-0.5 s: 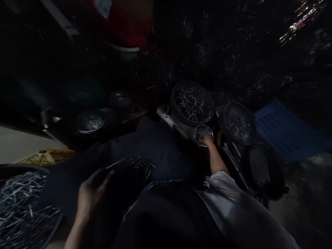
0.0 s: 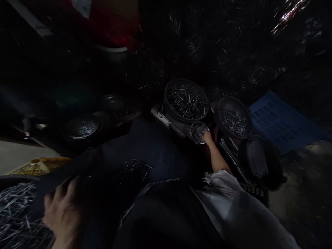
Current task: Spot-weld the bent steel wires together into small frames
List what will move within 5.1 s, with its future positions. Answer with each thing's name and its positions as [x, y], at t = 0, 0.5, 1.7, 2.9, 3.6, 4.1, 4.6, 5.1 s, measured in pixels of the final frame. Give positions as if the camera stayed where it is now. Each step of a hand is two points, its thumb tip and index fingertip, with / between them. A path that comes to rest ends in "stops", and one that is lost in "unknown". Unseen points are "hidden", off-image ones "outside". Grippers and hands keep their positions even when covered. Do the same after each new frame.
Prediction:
bent steel wire: hidden hidden [75, 151] [43, 160] [24, 158] [11, 158] [16, 158] outside
bunch of short steel rods: hidden hidden [125, 134] [94, 160] [81, 158] [73, 158] [69, 153] [61, 127]
left hand: [83, 190]/[90, 176] [83, 188]/[79, 181] [82, 165]/[89, 159] [49, 173]/[54, 158] [31, 172]/[38, 156] [17, 173]/[28, 155] [11, 167]/[20, 150] outside
right hand: [199, 133]/[201, 131] [200, 135]/[202, 135] [120, 145]/[125, 140] [78, 172]/[62, 168] [64, 171]/[46, 165] [54, 172]/[37, 166] [47, 165]/[40, 156] [26, 135]/[40, 135]

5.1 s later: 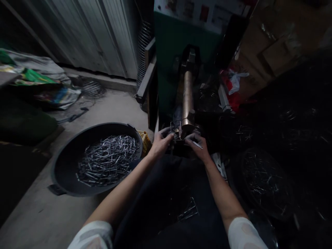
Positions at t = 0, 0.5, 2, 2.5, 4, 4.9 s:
bent steel wire: hidden hidden [182, 178] [163, 194] [176, 147] [176, 135]
bunch of short steel rods: [197, 145] [200, 145] [207, 161] [201, 162] [191, 168] [193, 148]
left hand: [176, 133]/[175, 127] [175, 133]/[174, 126] [184, 183]/[180, 185] [145, 203]/[151, 197] [177, 159]/[174, 148] [177, 141]/[176, 133]
right hand: [186, 139]/[186, 141] [190, 142]/[191, 141] [200, 163]/[202, 164] [195, 166]/[198, 166] [182, 167]/[179, 158] [184, 145]/[185, 145]

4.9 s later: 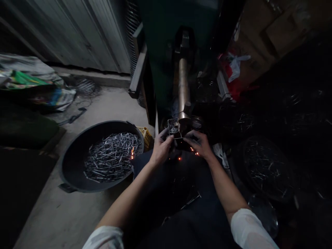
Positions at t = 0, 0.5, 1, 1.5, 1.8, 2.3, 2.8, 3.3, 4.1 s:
bent steel wire: [174, 129] [172, 122] hidden hidden hidden hidden hidden hidden hidden
bent steel wire: hidden hidden hidden [187, 182] [175, 155] [177, 147] [176, 142] [175, 140] [175, 138]
bunch of short steel rods: [193, 141] [192, 132] [210, 151] [207, 148] [199, 158] [189, 163] [188, 158] [188, 157] [188, 148]
left hand: [176, 135]/[174, 127] [174, 129]/[172, 120] [124, 146]/[134, 147] [179, 183]/[179, 186] [170, 161]/[168, 164] [177, 156]/[175, 152] [176, 152]/[174, 147] [176, 150]/[173, 146] [175, 141]/[173, 140]
right hand: [184, 139]/[184, 139] [184, 131]/[183, 132] [202, 150]/[202, 147] [201, 149]/[206, 149] [193, 161]/[193, 156] [183, 165]/[179, 154] [182, 160]/[178, 150] [182, 159]/[178, 148] [181, 150]/[182, 142]

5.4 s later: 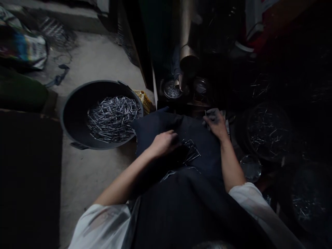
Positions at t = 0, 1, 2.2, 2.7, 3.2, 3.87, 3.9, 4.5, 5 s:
bent steel wire: hidden [173, 138] [178, 109] [178, 107] [177, 102] [176, 100] [175, 100] [176, 98] [172, 76]
bunch of short steel rods: [209, 116] [180, 128] [183, 125] [182, 123] hidden hidden hidden hidden hidden
left hand: [180, 143]/[176, 142] [172, 142]/[169, 145] [180, 118]/[178, 111] [179, 115]/[177, 110] [178, 112]/[177, 106] [177, 109]/[177, 104] [177, 109]/[177, 104] [177, 106]/[177, 102] [175, 79]/[174, 76]
right hand: [204, 117]/[208, 115] [181, 133]/[179, 135] [184, 128]/[180, 114] [183, 127]/[179, 112] [183, 124]/[179, 109] [182, 122]/[179, 106] [182, 122]/[179, 106] [181, 119]/[178, 104] [188, 88]/[189, 92]

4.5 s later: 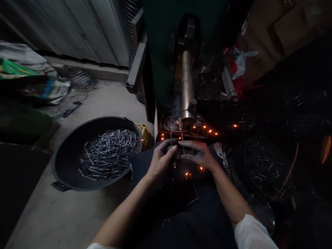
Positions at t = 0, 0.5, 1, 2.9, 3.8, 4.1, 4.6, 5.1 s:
bent steel wire: [177, 138] [174, 120] [155, 123] hidden hidden hidden hidden hidden
bent steel wire: hidden hidden hidden [188, 159] [180, 147] [178, 143] [175, 139] [175, 126]
bunch of short steel rods: hidden hidden hidden hidden [199, 168] [197, 163] [196, 159] [198, 139]
left hand: [178, 146]/[178, 140] [177, 124]/[175, 120] [153, 127]/[151, 125] [190, 171]/[183, 169] [180, 157]/[176, 155] [178, 153]/[174, 151] [177, 148]/[173, 146] [177, 129]/[172, 129]
right hand: [181, 158]/[179, 144] [187, 130]/[188, 132] [198, 136]/[198, 135] unknown

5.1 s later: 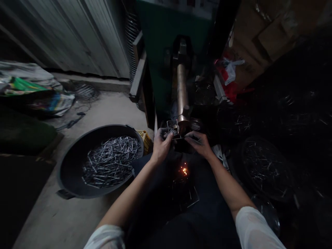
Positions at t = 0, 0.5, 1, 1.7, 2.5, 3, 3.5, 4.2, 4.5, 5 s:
bent steel wire: [173, 129] [173, 125] [139, 163] hidden hidden hidden hidden hidden hidden hidden
bent steel wire: hidden hidden hidden [184, 176] [175, 151] [192, 175] [181, 154] [178, 146] [177, 144] [176, 142]
bunch of short steel rods: [195, 140] [197, 137] [212, 149] [207, 149] [196, 154] [205, 152] [201, 172] [194, 164] [194, 162] [193, 156]
left hand: [175, 132]/[170, 132] [175, 128]/[170, 128] [141, 153]/[143, 155] [178, 180]/[178, 181] [167, 160]/[165, 163] [189, 186]/[188, 184] [179, 167]/[176, 166] [179, 159]/[176, 154] [178, 157]/[175, 152] [177, 153]/[174, 148]
right hand: [186, 138]/[185, 138] [187, 135]/[186, 134] [206, 150]/[203, 148] [201, 154]/[199, 153] [193, 160]/[195, 157] [198, 155]/[200, 155] [192, 170]/[189, 162] [186, 164]/[182, 157] [185, 162]/[181, 155] [183, 159]/[180, 151]

